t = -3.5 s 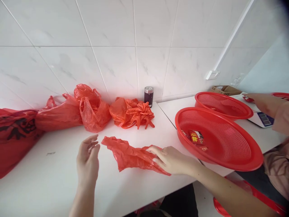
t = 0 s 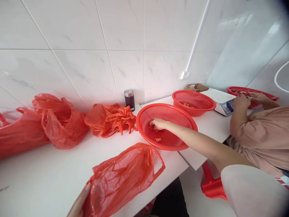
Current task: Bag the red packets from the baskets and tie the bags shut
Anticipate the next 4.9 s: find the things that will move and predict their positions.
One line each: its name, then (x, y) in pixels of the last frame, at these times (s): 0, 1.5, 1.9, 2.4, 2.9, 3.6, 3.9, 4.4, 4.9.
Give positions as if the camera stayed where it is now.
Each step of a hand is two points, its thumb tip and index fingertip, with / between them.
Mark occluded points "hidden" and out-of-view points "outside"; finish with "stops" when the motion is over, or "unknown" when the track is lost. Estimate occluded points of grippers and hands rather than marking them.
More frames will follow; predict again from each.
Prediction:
red plastic bag: hidden (111, 180) (110, 181) (105, 184) (98, 163) (96, 169) (92, 177) (105, 167) (102, 176)
handful of red snack packets: (154, 125) (117, 165) (117, 165) (117, 165) hidden hidden hidden hidden hidden
small red packet: (158, 140) (155, 137) (141, 152) (106, 189) hidden hidden hidden hidden hidden
right hand: (155, 130)/(151, 127) (157, 139)/(156, 139) (121, 151)/(120, 139) (140, 153)/(130, 141) (121, 114)/(120, 104) (82, 141)/(69, 133) (94, 155)/(93, 147) (98, 140)/(91, 140) (93, 160)/(103, 163)

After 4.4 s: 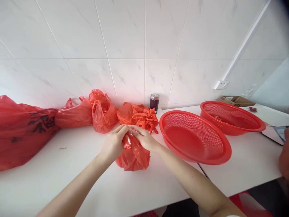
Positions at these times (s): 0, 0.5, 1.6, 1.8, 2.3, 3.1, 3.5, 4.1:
red plastic bag: (133, 154) (130, 160) (133, 148) (133, 148) (132, 148) (129, 148) (135, 147) (94, 147)
left hand: (120, 140)/(130, 136) (118, 143)/(128, 133) (123, 139)/(124, 141) (125, 138)/(124, 142) (123, 138)/(122, 140) (102, 144)/(103, 151) (132, 143)/(133, 141) (94, 135)/(92, 133)
right hand: (131, 130)/(125, 129) (126, 144)/(131, 150) (143, 135)/(144, 134) (143, 136)/(143, 136) (144, 136)/(143, 136) (149, 131)/(151, 136) (149, 130)/(152, 135) (142, 136)/(144, 136)

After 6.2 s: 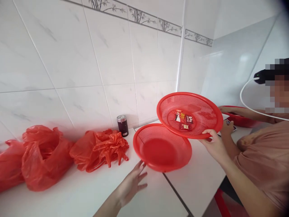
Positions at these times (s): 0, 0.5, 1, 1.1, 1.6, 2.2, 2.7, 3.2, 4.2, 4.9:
red plastic bag: hidden hidden (111, 145) (112, 145) (87, 143) (94, 202) outside outside outside outside
red plastic basket: (162, 147) (167, 128) stops
red plastic basket: hidden hidden (165, 171) (162, 163) (147, 156) stops

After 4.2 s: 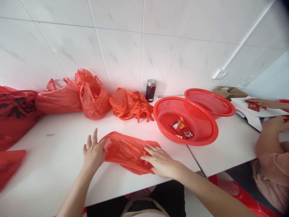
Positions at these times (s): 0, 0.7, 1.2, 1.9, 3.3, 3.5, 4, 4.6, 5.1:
red plastic bag: (130, 153) (134, 156) (139, 161) (146, 154) (139, 153) (133, 153) (119, 153) (126, 130) (131, 146)
red, yellow and white snack packets: (179, 125) (179, 125) (177, 124) (137, 152) (135, 151) (135, 151) hidden hidden hidden
pair of small dark red packets: (184, 135) (184, 135) (184, 135) (184, 135) (148, 143) (146, 146) hidden hidden hidden
left hand: (102, 149)/(108, 141) (111, 155)/(117, 143) (114, 161)/(117, 148) (128, 152)/(131, 140) (117, 157)/(117, 155) (111, 157)/(109, 165) (79, 147)/(71, 131) (68, 105)/(79, 85) (135, 130)/(134, 132)
right hand: (152, 171)/(141, 158) (141, 158)/(134, 144) (177, 131)/(174, 121) (140, 161)/(132, 150) (149, 148)/(146, 139) (150, 144)/(147, 140) (156, 151)/(166, 149) (162, 109)/(173, 113) (102, 125)/(109, 119)

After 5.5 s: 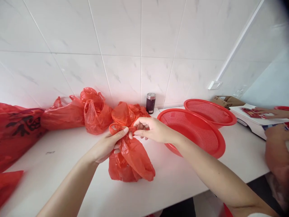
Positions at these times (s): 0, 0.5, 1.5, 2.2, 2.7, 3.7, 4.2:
red plastic bag: (130, 157) (132, 157) (132, 162) (129, 153) (135, 156) (137, 151) (138, 153)
left hand: (129, 129)/(130, 139) (127, 128)/(133, 135) (126, 146)/(134, 143) (117, 156)/(121, 146) (129, 145)/(129, 152) (128, 143)/(127, 148) (133, 160)/(133, 141)
right hand: (134, 134)/(136, 132) (138, 126)/(137, 129) (134, 132)/(137, 140) (136, 139)/(137, 137) (142, 138)/(143, 139) (145, 138)/(146, 140) (144, 140)/(147, 137)

